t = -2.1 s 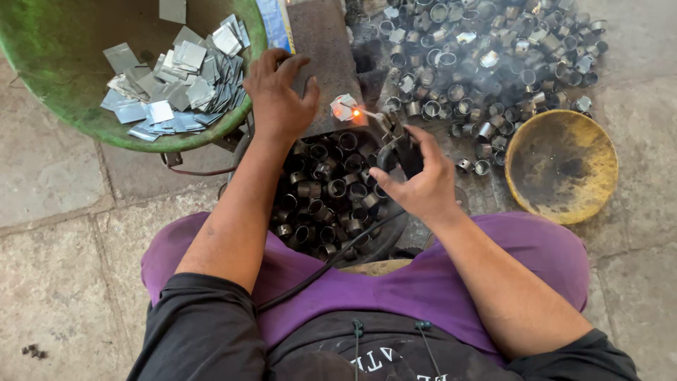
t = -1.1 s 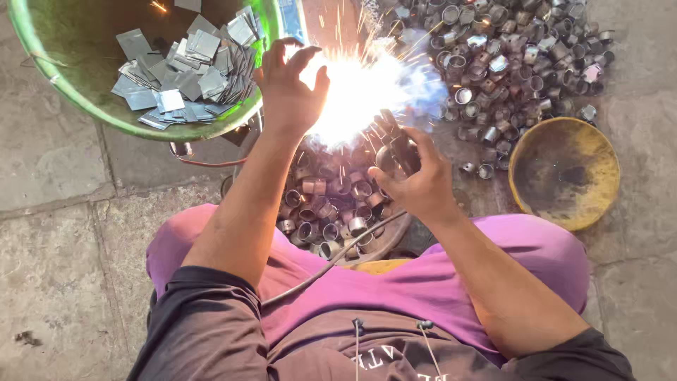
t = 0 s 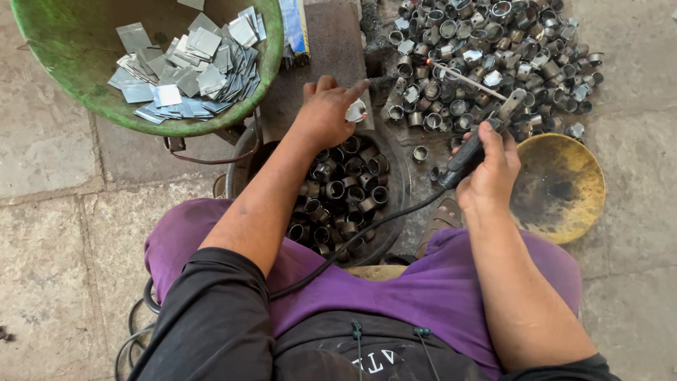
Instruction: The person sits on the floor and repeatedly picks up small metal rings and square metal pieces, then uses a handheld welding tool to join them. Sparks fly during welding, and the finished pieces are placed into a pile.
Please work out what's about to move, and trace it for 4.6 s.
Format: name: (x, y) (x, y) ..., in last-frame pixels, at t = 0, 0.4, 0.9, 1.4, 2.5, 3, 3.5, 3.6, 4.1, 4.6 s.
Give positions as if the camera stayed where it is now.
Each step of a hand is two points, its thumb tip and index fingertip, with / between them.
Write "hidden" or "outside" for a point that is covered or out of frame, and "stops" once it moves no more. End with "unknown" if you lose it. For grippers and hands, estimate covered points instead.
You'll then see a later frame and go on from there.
black welding electrode holder with rod: (481, 143) (490, 136) (511, 134) (533, 139) (522, 135) (523, 136) (522, 137) (522, 137) (513, 133) (477, 141)
left hand: (348, 125)/(364, 78) (343, 124)/(357, 73) (361, 188)/(380, 158) (327, 212)/(334, 204) (349, 107)/(340, 94) (354, 122)/(356, 110) (242, 62)/(210, 56) (226, 76)/(193, 72) (220, 82)/(205, 74) (315, 134)/(313, 115)
right hand: (487, 125)/(486, 124) (502, 119)/(497, 123) (531, 116)/(516, 122) (565, 121)/(544, 125) (542, 117)/(526, 122) (545, 117)/(529, 121) (540, 119)/(528, 123) (540, 121)/(529, 123) (532, 115)/(519, 117) (484, 119)/(488, 118)

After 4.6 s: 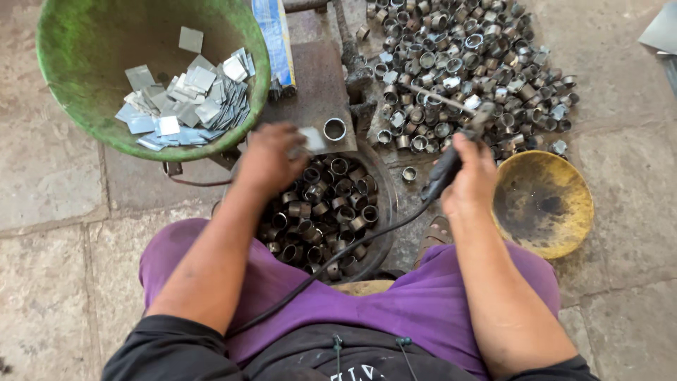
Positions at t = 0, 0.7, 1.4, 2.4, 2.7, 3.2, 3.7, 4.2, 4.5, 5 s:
black welding electrode holder with rod: (455, 156) (414, 159) (399, 162) (399, 166) (410, 160) (381, 167) (379, 165) (377, 168) (419, 144) (436, 142)
square metal plate: (311, 140) (334, 131) (336, 127) stops
left hand: (304, 156)/(303, 138) (333, 148)/(321, 125) (334, 145)/(328, 132) (333, 149)/(325, 124) (332, 143)/(330, 122) (306, 110)/(298, 88) (308, 109)/(301, 88) (307, 107)/(301, 86) (305, 108)/(299, 87) (308, 116)/(309, 86)
right hand: (459, 136)/(463, 134) (403, 159)/(419, 143) (375, 181)/(403, 148) (376, 182)/(395, 149) (380, 169)/(417, 140) (356, 187)/(386, 151) (355, 184)/(383, 149) (355, 183)/(383, 149) (404, 148)/(421, 133) (421, 142)/(437, 128)

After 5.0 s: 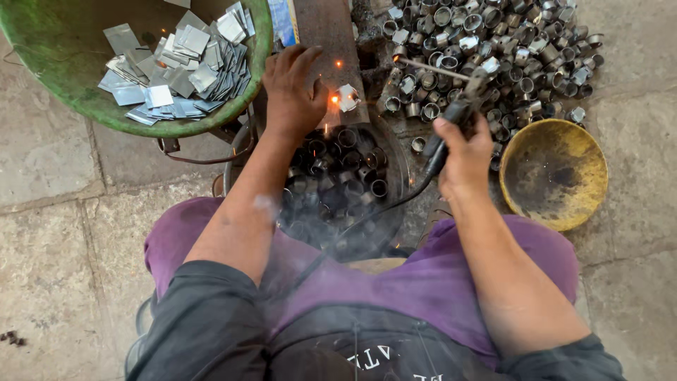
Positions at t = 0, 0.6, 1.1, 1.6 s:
black welding electrode holder with rod: (455, 119) (363, 165) stops
left hand: (317, 85)/(319, 51) (277, 54)/(270, 27) stops
right hand: (439, 118)/(456, 103) (359, 186)/(367, 144) stops

